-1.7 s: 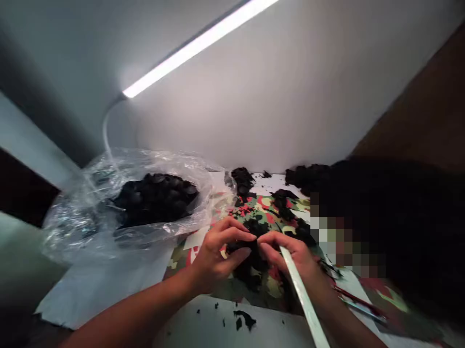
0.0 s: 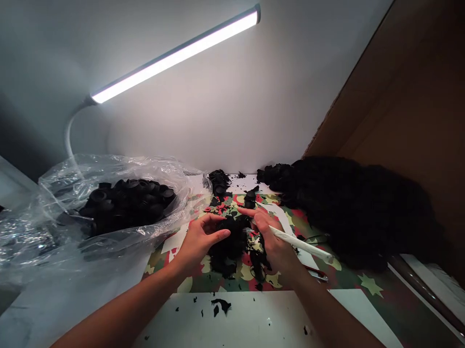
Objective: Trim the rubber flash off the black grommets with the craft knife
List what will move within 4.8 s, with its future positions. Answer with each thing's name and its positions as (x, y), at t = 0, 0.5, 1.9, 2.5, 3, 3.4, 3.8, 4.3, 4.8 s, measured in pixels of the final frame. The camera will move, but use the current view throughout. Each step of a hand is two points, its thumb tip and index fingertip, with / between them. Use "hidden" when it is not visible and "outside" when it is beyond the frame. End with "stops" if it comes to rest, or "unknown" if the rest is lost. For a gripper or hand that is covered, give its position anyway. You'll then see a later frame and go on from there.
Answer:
white-handled craft knife: (294, 242) (273, 254) (279, 243) (268, 253) (240, 254) (263, 225) (263, 218) (282, 227) (270, 244)
black rubber grommet: (228, 225) (225, 229) (230, 229) (230, 231) (226, 240) (231, 239) (229, 229) (230, 228) (226, 225)
left hand: (231, 230)/(225, 222) (230, 234)/(224, 221) (226, 227)/(221, 222) (232, 239)/(231, 228) (229, 243)/(232, 237) (231, 245)/(241, 248) (230, 235)/(227, 222) (231, 234)/(228, 223) (229, 231)/(222, 222)
right hand: (258, 213)/(241, 212) (235, 233)/(241, 241) (242, 225)/(249, 237) (249, 221)/(237, 222) (238, 233)/(240, 241) (246, 215)/(247, 227) (243, 219)/(244, 225) (275, 210)/(249, 227) (238, 229)/(240, 237)

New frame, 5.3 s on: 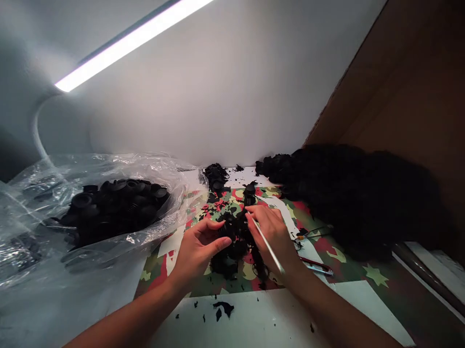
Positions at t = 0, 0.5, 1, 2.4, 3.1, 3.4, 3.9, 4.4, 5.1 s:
white-handled craft knife: (267, 244) (282, 227) (280, 236) (282, 232) (283, 250) (269, 262) (281, 245) (278, 251) (286, 224)
left hand: (231, 237)/(222, 231) (220, 223)/(222, 219) (229, 237)/(224, 229) (222, 230)/(223, 228) (224, 232)/(227, 230) (228, 237)/(229, 237) (227, 235)/(228, 235) (226, 235)/(227, 237) (226, 232)/(224, 231)
right hand: (251, 215)/(246, 220) (247, 217)/(256, 229) (245, 227)/(251, 240) (246, 224)/(247, 237) (241, 236)/(243, 244) (242, 228)/(236, 233) (241, 237)/(245, 245) (239, 239)/(240, 247) (247, 217)/(252, 226)

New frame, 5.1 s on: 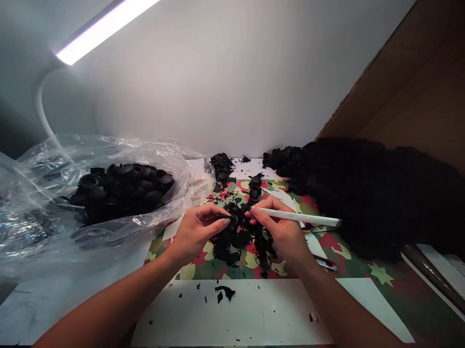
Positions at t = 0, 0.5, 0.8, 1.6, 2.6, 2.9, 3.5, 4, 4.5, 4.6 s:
white-handled craft knife: (294, 217) (270, 249) (256, 256) (273, 249) (256, 245) (261, 236) (259, 240) (253, 246) stops
black rubber grommet: (229, 221) (230, 226) (226, 222) (231, 225) (228, 229) (229, 234) stops
left hand: (231, 220)/(229, 220) (226, 227)/(237, 203) (241, 235)/(232, 211) (233, 224)/(231, 223) (234, 230)/(235, 229) (236, 235)/(241, 236) (236, 236)/(239, 236) (231, 233)/(232, 233) stops
right hand: (254, 208)/(257, 217) (237, 218)/(237, 226) (232, 229)/(234, 235) (242, 216)/(242, 226) (236, 230)/(236, 225) (252, 212)/(254, 221) (250, 214)/(254, 224) (236, 229)/(233, 229) (241, 223)/(244, 228) (237, 229)/(241, 231)

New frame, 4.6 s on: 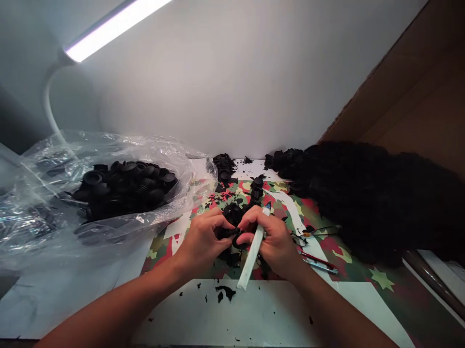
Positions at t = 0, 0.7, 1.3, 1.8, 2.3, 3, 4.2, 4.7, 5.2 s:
white-handled craft knife: (255, 246) (243, 251) (266, 247) (267, 257) (286, 241) (298, 236) (265, 270) (311, 217) (302, 219)
black rubber grommet: (227, 233) (226, 237) (231, 221) (233, 226) (237, 223) (234, 223) (229, 229) hidden hidden
left hand: (232, 235)/(231, 236) (233, 233)/(231, 238) (237, 231)/(235, 214) (244, 241)/(239, 219) (240, 233)/(236, 216) (234, 227)/(234, 221) (239, 234)/(236, 228) (226, 274)/(250, 259) (128, 177)/(140, 175)
right hand: (239, 229)/(243, 232) (244, 236)/(240, 242) (244, 225)/(248, 235) (240, 223)/(241, 231) (248, 216)/(253, 233) (262, 210)/(242, 212) (247, 234)/(241, 238) (272, 196)/(276, 204) (266, 201)/(270, 210)

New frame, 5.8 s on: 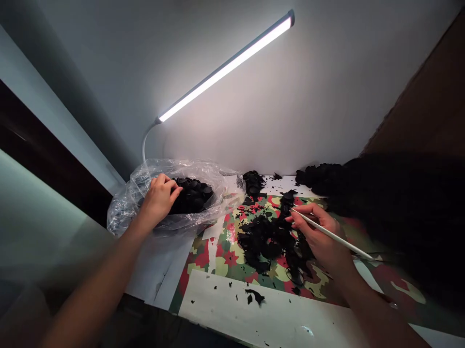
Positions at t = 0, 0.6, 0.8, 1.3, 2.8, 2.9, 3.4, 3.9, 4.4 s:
white-handled craft knife: (331, 234) (315, 262) (309, 262) (304, 265) (307, 262) (309, 265) (305, 271) (336, 230) (321, 245)
black rubber grommet: (174, 190) (254, 228) (248, 229) (248, 231) (247, 234) (247, 233) (248, 235) (183, 183) hidden
left hand: (182, 188)/(179, 192) (263, 235)/(250, 230) (260, 234)/(249, 231) (254, 230)/(250, 234) (253, 233)/(252, 236) (253, 233)/(251, 236) (253, 234)/(252, 238) (195, 183)/(191, 182) (263, 224)/(272, 223)
right hand: (292, 212)/(294, 215) (272, 236)/(270, 240) (270, 238)/(267, 240) (269, 238)/(265, 242) (268, 239)/(267, 248) (268, 240)/(266, 248) (265, 240)/(267, 252) (294, 214)/(296, 223) (288, 236)/(278, 235)

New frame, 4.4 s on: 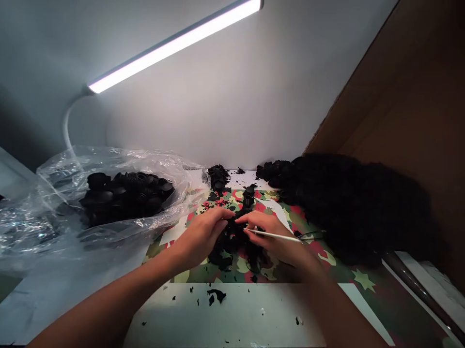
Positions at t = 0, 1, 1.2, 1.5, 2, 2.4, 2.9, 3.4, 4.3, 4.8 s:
white-handled craft knife: (275, 235) (267, 238) (260, 249) (276, 215) (290, 214) (268, 236) (268, 237) (277, 213) (267, 190) (235, 223)
black rubber grommet: (232, 223) (226, 220) (229, 221) (232, 224) (226, 219) (228, 224) (227, 225) (229, 222) (224, 223) (220, 226)
left hand: (226, 222)/(234, 220) (226, 223)/(219, 216) (228, 225)/(222, 219) (229, 224)/(225, 221) (221, 212)/(223, 212) (225, 219)/(224, 218) (225, 222)/(224, 222) (228, 219)/(222, 218) (229, 228)/(223, 218) (234, 234)/(224, 214)
right hand: (248, 230)/(239, 230) (233, 225)/(233, 236) (243, 216)/(241, 223) (269, 201)/(267, 205) (259, 207)/(267, 218) (235, 221)/(242, 233) (235, 222)/(234, 228) (244, 206)/(245, 215) (257, 204)/(256, 211) (231, 223)/(233, 228)

